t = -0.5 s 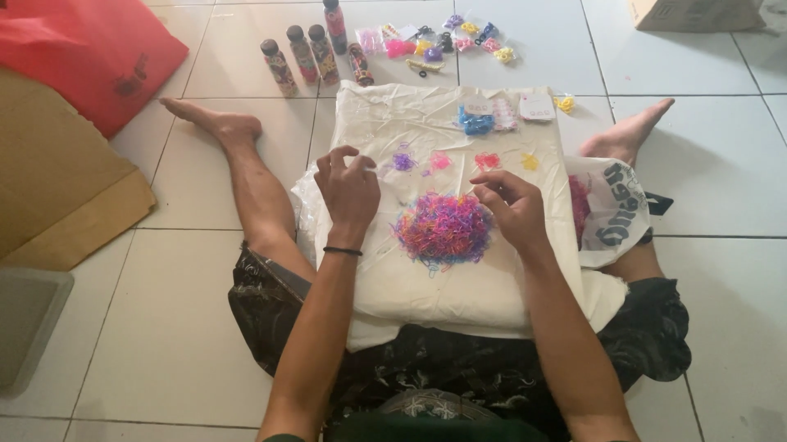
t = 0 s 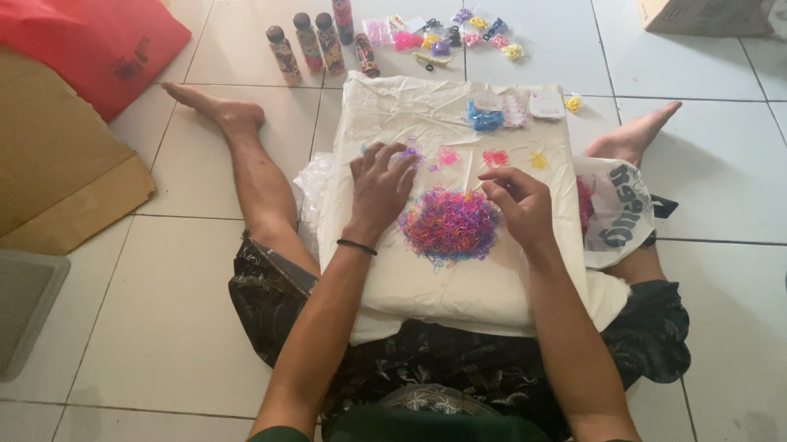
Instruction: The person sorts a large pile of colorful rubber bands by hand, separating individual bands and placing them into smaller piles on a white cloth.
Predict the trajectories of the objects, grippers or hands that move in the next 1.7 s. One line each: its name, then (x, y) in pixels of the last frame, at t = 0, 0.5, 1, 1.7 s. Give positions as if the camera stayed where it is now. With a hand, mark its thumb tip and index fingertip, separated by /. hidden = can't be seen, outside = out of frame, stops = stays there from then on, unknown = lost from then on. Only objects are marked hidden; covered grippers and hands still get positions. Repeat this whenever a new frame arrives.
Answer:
left hand: (411, 171)/(418, 159) (427, 161)/(425, 163) (413, 156)/(406, 157) (405, 158)/(407, 167)
right hand: (487, 185)/(483, 176) (485, 185)/(481, 178) (492, 180)/(490, 179) (459, 182)/(459, 173)

